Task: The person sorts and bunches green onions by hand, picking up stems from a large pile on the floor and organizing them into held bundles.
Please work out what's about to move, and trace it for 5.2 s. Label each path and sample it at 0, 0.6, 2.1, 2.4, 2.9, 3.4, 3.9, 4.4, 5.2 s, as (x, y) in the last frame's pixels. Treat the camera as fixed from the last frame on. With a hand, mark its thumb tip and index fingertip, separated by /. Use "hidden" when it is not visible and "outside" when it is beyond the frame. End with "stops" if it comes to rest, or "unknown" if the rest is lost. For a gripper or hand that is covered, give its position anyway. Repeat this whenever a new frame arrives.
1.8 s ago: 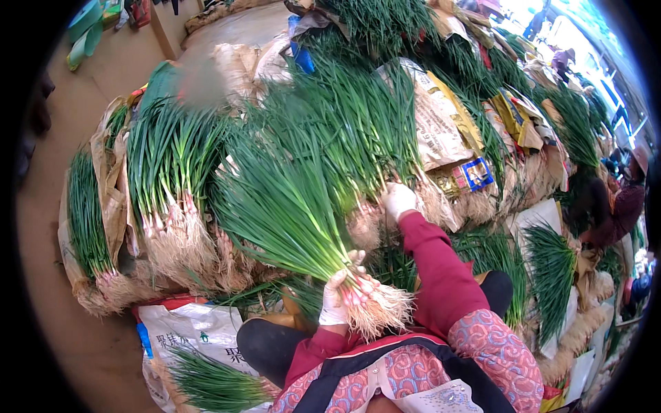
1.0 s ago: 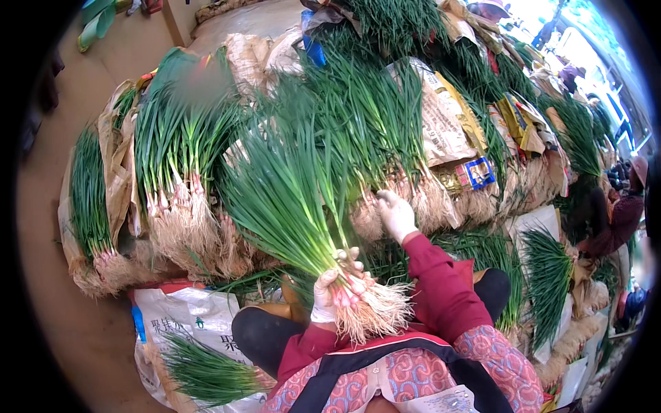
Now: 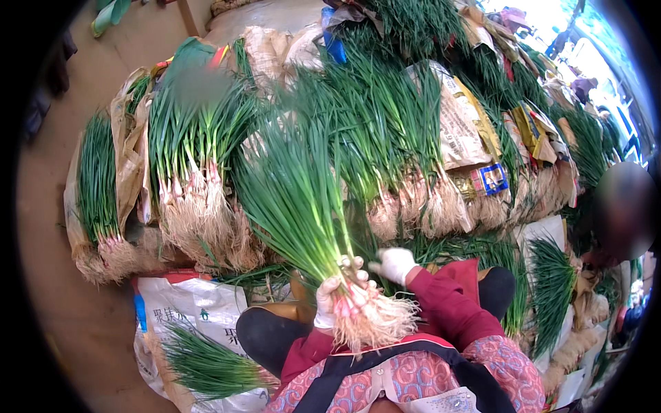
large bunch of green onions: (308, 227) (302, 227) (328, 214) (325, 218) (328, 218) (323, 213) (317, 221) (303, 240) (320, 221)
left hand: (335, 280)/(347, 262) (325, 282)/(339, 263) (362, 263)/(377, 246) (363, 262)/(376, 247) (366, 262)/(378, 251) (357, 263)/(367, 250) (357, 264)/(365, 254) (326, 285)/(338, 268) (352, 268)/(364, 246)
right hand: (371, 265)/(379, 256) (393, 192)/(400, 162) (412, 180)/(409, 180) (413, 199)/(412, 200) (371, 233)/(370, 241) (370, 226)/(360, 230) (373, 230)/(369, 236) (377, 269)/(378, 268) (378, 293)/(375, 278)

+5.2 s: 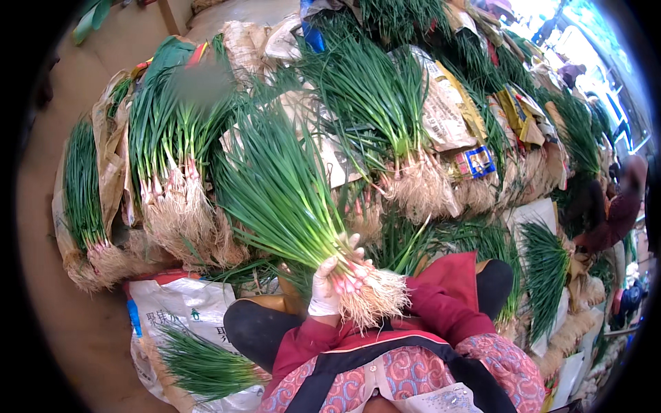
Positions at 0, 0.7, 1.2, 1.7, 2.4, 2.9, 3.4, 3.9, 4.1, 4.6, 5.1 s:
left hand: (333, 259)/(344, 235) (340, 258)/(354, 238) (344, 254)/(356, 236) (347, 254)/(358, 237) (343, 255)/(349, 230) (341, 253)/(360, 232) (340, 253)/(354, 234) (343, 253)/(358, 234) (338, 255)/(354, 238) (341, 260)/(355, 239) (345, 258)/(355, 247)
right hand: (365, 283)/(361, 268) (367, 247)/(369, 249) (391, 166)/(400, 174) (374, 245)/(373, 241) (407, 154)/(411, 157) (411, 154)/(408, 158) (419, 168)/(418, 165) (372, 225)/(366, 232) (350, 217)/(343, 224) (354, 222)/(343, 227) (375, 218)/(373, 214)

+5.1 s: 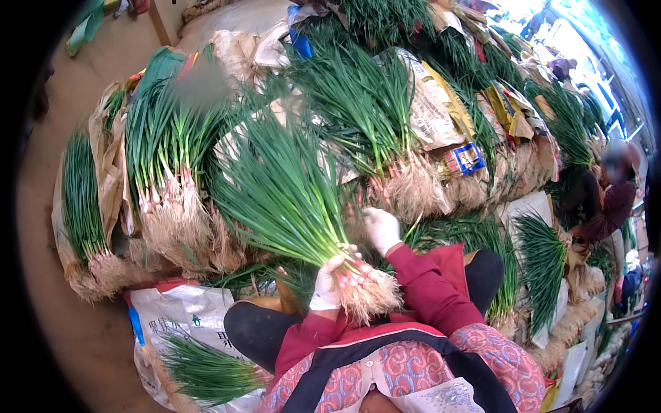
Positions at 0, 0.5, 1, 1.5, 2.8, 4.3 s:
left hand: (337, 258)/(347, 248) (336, 257)/(352, 240) (342, 254)/(352, 242) (340, 262)/(350, 252) (326, 261)/(339, 234) (334, 258)/(347, 235)
right hand: (366, 218)/(364, 215) (380, 183)/(386, 186) (353, 226)/(352, 232) (353, 239)/(352, 249) (369, 264)/(371, 263) (384, 176)/(390, 178)

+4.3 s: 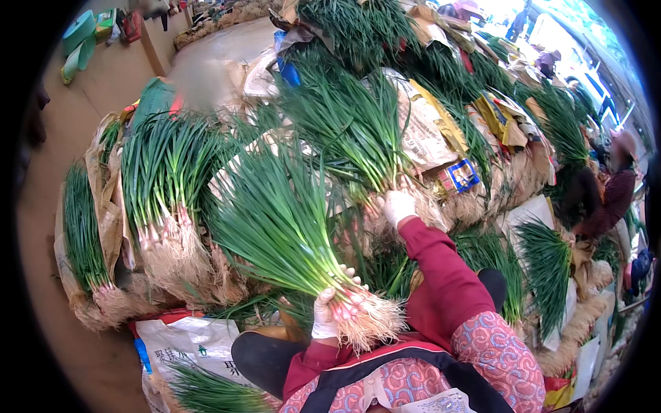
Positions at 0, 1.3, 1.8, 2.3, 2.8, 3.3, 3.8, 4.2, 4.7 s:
left hand: (332, 290)/(344, 265) (335, 287)/(348, 270) (340, 287)/(351, 270) (339, 288)/(355, 272) (337, 291)/(353, 276) (335, 290)/(351, 270) (332, 288)/(338, 261) (334, 282)/(341, 259) (338, 291)/(355, 272)
right hand: (379, 202)/(386, 203) (365, 266)/(378, 268) (391, 200)/(393, 203) (359, 261)/(351, 268) (348, 251)/(341, 256) (371, 254)/(376, 249) (405, 178)/(406, 178) (407, 193)/(403, 194) (372, 286)/(365, 294)

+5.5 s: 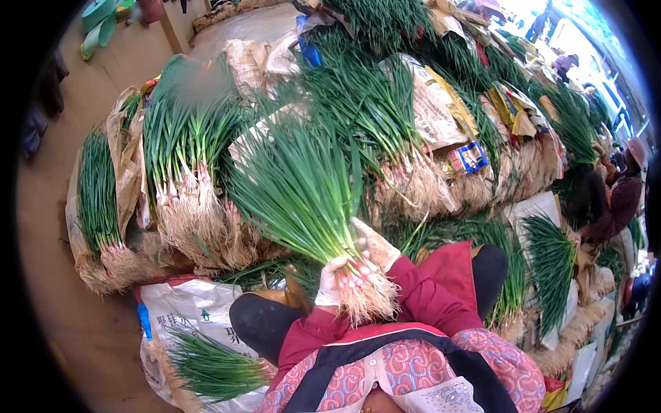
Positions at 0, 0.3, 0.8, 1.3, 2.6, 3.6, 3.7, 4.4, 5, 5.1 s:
large bunch of green onions: (312, 212) (311, 212) (312, 210) (320, 210) (315, 198) (322, 189) (324, 188) (301, 228) (119, 337) (134, 355)
left hand: (341, 260)/(360, 247) (340, 259)/(358, 246) (341, 256)/(360, 239) (350, 254)/(370, 239) (338, 249)/(352, 235) (358, 212)/(367, 204) (359, 211)/(368, 205) (339, 241)/(363, 222) (133, 368)/(132, 341) (162, 370)/(165, 353)
right hand: (354, 225)/(344, 232) (353, 222)/(345, 229) (399, 197)/(402, 193) (383, 253)/(382, 253) (413, 211)/(405, 212) (388, 268)/(376, 254) (388, 271)/(379, 262) (413, 247)/(408, 248) (391, 245)/(389, 242) (395, 244)/(394, 242)

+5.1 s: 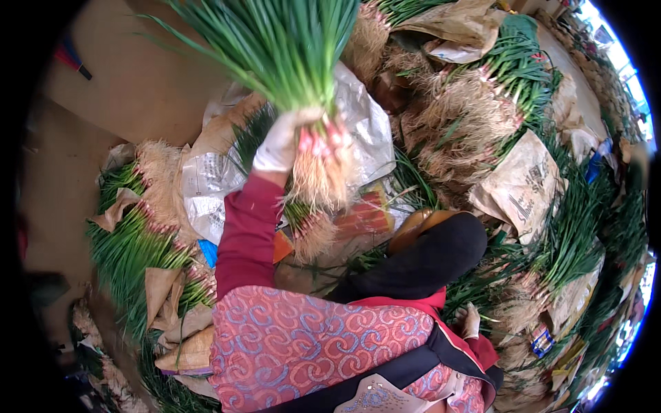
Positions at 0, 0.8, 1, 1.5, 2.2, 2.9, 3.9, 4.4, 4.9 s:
large bunch of green onions: (294, 67) (278, 170) (279, 166) (288, 158) stops
small bunch of green onions: hidden hidden hidden hidden hidden (549, 273) (526, 253) (524, 259) (519, 260)
left hand: (319, 114)/(340, 114) (293, 219)/(284, 219) (301, 214)/(285, 199) (320, 237)/(314, 217) (439, 178)/(445, 163) (497, 300)/(500, 299) (492, 282)/(490, 285) (494, 290)/(495, 289) (497, 277)/(497, 285)
right hand: (470, 303)/(468, 300) (463, 318)/(465, 314) (462, 317)/(463, 315) (458, 316)/(454, 317) (410, 293)/(407, 291) (525, 287)/(522, 295) (503, 275)/(495, 279) (514, 266)/(508, 268) (496, 275)/(491, 274)

